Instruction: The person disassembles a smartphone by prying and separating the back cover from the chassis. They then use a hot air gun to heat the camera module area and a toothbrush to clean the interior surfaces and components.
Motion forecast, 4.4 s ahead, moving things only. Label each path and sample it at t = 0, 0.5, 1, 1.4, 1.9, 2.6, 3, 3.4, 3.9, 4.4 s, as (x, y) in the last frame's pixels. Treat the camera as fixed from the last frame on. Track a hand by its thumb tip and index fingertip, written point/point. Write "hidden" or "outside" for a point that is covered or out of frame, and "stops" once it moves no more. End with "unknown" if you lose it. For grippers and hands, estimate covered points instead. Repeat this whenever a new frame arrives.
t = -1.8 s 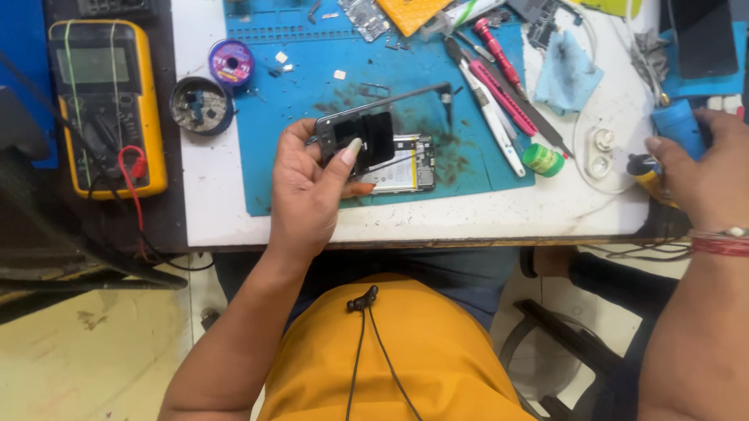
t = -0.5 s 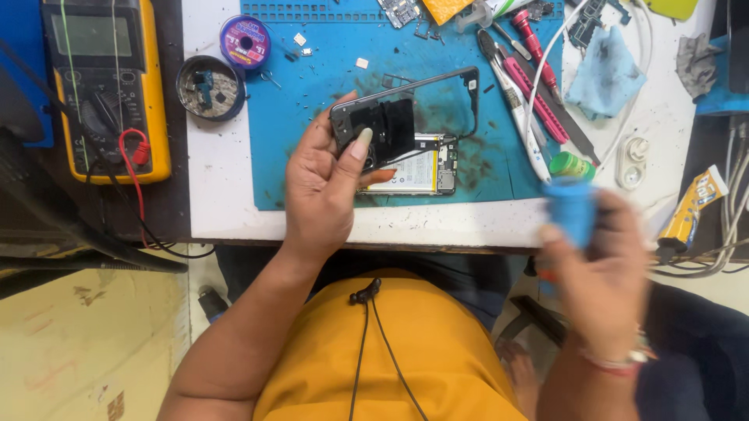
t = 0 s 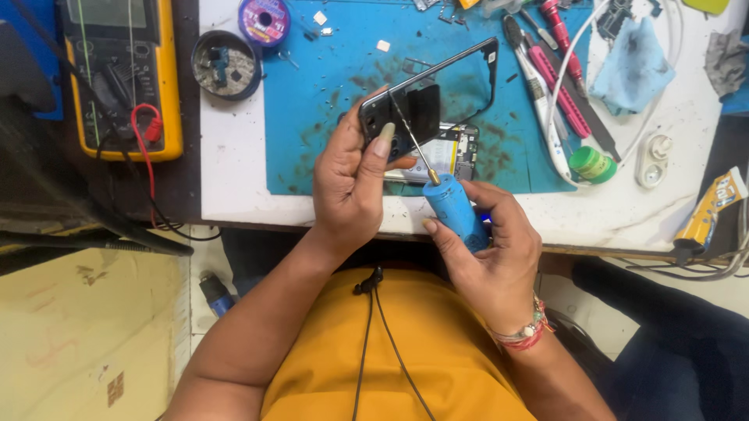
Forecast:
black phone back frame: (419, 108) (423, 105) (435, 114) (436, 113) (444, 116) (447, 125) stops
blue rotary tool with metal tip: (454, 210) (448, 211) (449, 213) (448, 209) (449, 209) (451, 207) (462, 201) (469, 196) (474, 192) (475, 188)
left hand: (382, 138)/(385, 88) (382, 137)/(383, 82) (383, 141)/(386, 88) (384, 139)/(389, 83) (384, 144)/(392, 96) (383, 145)/(399, 106) (386, 146)/(408, 115) (388, 146)/(401, 100) (389, 139)/(399, 90) (393, 139)/(395, 81)
right hand: (431, 219)/(465, 185) (425, 222)/(458, 187) (426, 223)/(461, 188) (425, 220)/(459, 187) (428, 221)/(458, 185) (429, 219)/(462, 186) (442, 211)/(473, 179) (453, 207)/(485, 173) (451, 205)/(484, 169) (452, 203)/(483, 166)

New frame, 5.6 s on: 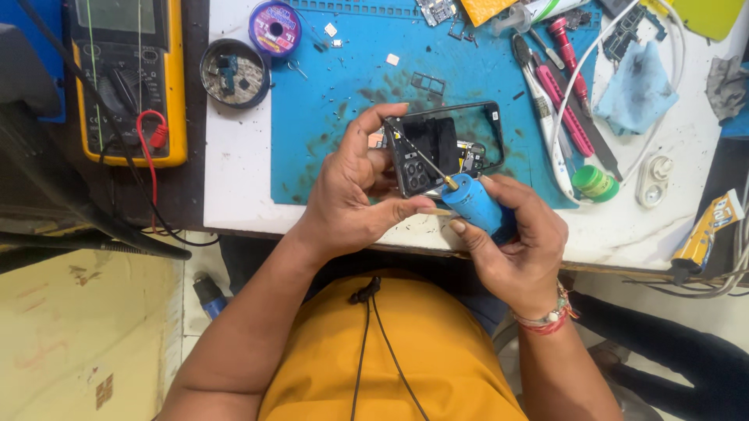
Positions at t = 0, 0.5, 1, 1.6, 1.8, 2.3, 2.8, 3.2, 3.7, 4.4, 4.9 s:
black phone back frame: (442, 145) (447, 153) (450, 154) (447, 151) (444, 150) (437, 147) (441, 147) (445, 150) (426, 107) (406, 104) (403, 106)
blue rotary tool with metal tip: (476, 206) (486, 208) (494, 220) (496, 227) (493, 231) (475, 238) (471, 235) (477, 235) (488, 255) (532, 222) (522, 206)
left hand: (428, 206)/(401, 108) (438, 213)/(409, 112) (436, 212)/(410, 108) (434, 213)/(407, 108) (434, 212)/(405, 113) (434, 214)/(395, 121) (436, 212)/(399, 124) (436, 217)/(404, 118) (428, 185)/(377, 102) (416, 171)/(353, 92) (407, 165)/(349, 88)
right hand: (457, 220)/(488, 183) (462, 219)/(499, 185) (476, 225)/(506, 197) (479, 236)/(510, 204) (473, 243)/(506, 209) (456, 251)/(488, 219) (449, 248)/(481, 215) (455, 249)/(482, 212) (468, 267)/(500, 233) (508, 223)/(549, 199) (498, 208)/(533, 185)

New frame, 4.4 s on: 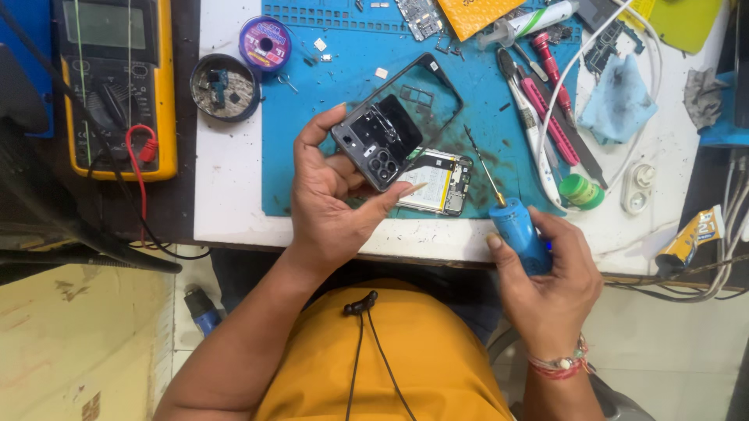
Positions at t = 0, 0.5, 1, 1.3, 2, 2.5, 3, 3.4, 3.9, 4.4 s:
blue rotary tool with metal tip: (520, 234) (509, 218) (493, 225) (484, 226) (487, 218) (481, 218) (474, 219) (469, 220) (461, 223) (455, 226)
left hand: (405, 186)/(343, 111) (397, 180)/(339, 107) (393, 175)/(335, 104) (394, 176)/(333, 100) (392, 170)/(338, 100) (394, 172)/(340, 100) (389, 174)/(339, 101) (394, 178)/(342, 102) (395, 181)/(343, 104) (398, 185)/(346, 107)
right hand: (496, 235)/(534, 211) (486, 221)/(519, 198) (472, 228)/(504, 206) (463, 231)/(494, 209) (465, 220)/(498, 201) (459, 221)/(491, 200) (453, 225)/(484, 200) (448, 228)/(476, 200) (440, 234)/(467, 202) (432, 237)/(460, 205)

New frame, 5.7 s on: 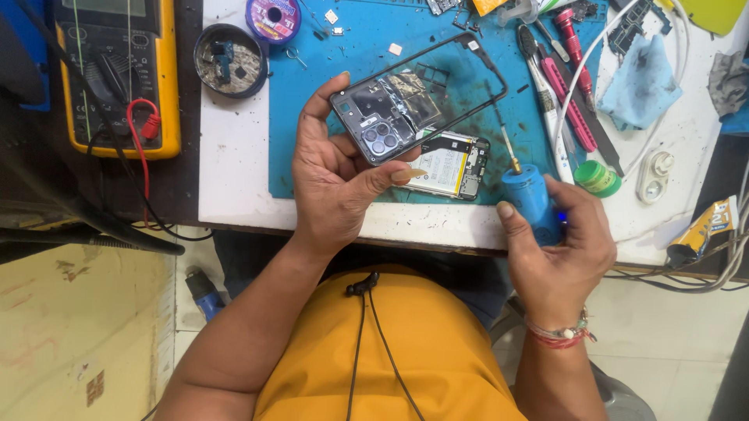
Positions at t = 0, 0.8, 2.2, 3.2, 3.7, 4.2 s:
black phone back frame: (414, 101) (434, 101) (449, 120) (462, 59) (457, 60) (456, 61)
blue rotary tool with metal tip: (531, 201) (546, 189) (631, 136) (661, 138) stops
left hand: (400, 166)/(348, 78) (422, 177)/(366, 89) (436, 185)/(381, 91) (387, 61)/(389, 60) (371, 61)/(378, 48) (367, 59)/(375, 42)
right hand: (506, 203)/(547, 186) (520, 188)/(563, 176) (608, 135)/(683, 108) (527, 53)/(537, 41) (522, 60)/(540, 37) (521, 63)/(537, 43)

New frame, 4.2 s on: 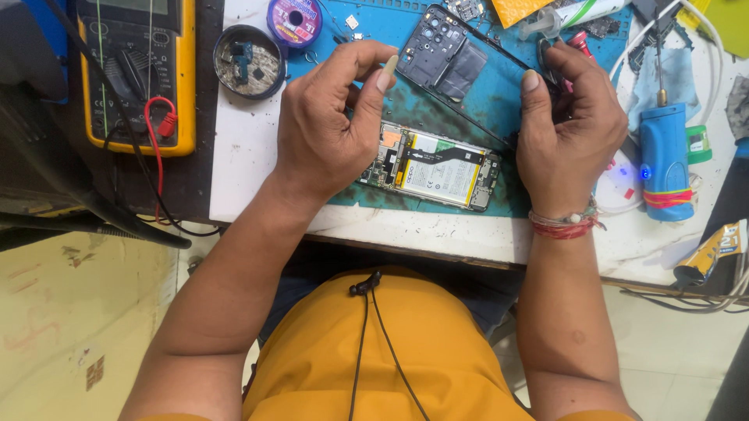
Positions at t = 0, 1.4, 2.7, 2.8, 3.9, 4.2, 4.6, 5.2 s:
black phone back frame: (470, 75) (363, 117) (388, 140) (404, 152) (384, 139) (417, 162) (425, 170) (430, 187)
white toothbrush: hidden (558, 113) (463, 155) (439, 135) (576, 134) (597, 132) (627, 130) (627, 130)
metal tweezers: hidden hidden (582, 125) (582, 125) (582, 125) (582, 125) (613, 110) (534, 171)
left hand: (384, 69)/(393, 54) (332, 104)/(349, 13) (373, 157)/(403, 65) (389, 183)/(421, 80) (367, 155)/(378, 72) (405, 198)/(399, 103) (429, 204)/(416, 110) (433, 230)/(424, 126)
right hand: (534, 79)/(551, 61) (551, 135)/(570, 134) (490, 201)/(488, 178) (470, 188)/(462, 161) (590, 166)/(592, 155) (567, 145)/(584, 137) (602, 117)/(611, 122) (479, 164)/(499, 142)

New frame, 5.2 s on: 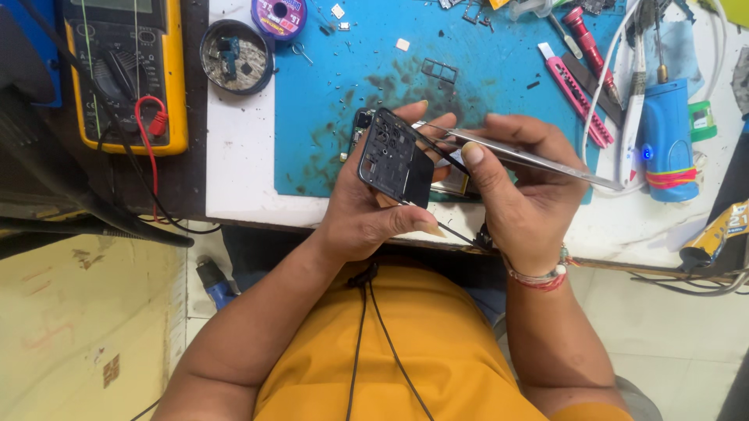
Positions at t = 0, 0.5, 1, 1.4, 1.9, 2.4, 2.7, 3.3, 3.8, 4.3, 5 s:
black phone back frame: (421, 178) (419, 177) (420, 177) (421, 178) (420, 178) (418, 177) (416, 176) (420, 178) (425, 184) (424, 172) (479, 53)
metal tweezers: (527, 158) (522, 162) (537, 167) (542, 174) (538, 176) (518, 177) (511, 179) (515, 180) (534, 188) (603, 195) (662, 31)
left hand: (425, 223)/(415, 113) (425, 222)/(413, 113) (425, 224)/(414, 116) (425, 224)/(414, 116) (425, 223)/(413, 114) (422, 224)/(414, 116) (421, 223)/(413, 112) (425, 226)/(417, 113) (429, 226)/(420, 114) (435, 226)/(408, 104) (412, 89)/(416, 54)
right hand: (474, 152)/(495, 127) (472, 152)/(487, 142) (486, 154)/(500, 149) (489, 157)/(502, 157) (485, 161)/(500, 157) (473, 166)/(485, 159) (469, 167)/(481, 159) (473, 166)/(485, 156) (477, 165)/(488, 160) (550, 162)/(553, 136) (575, 12)/outside

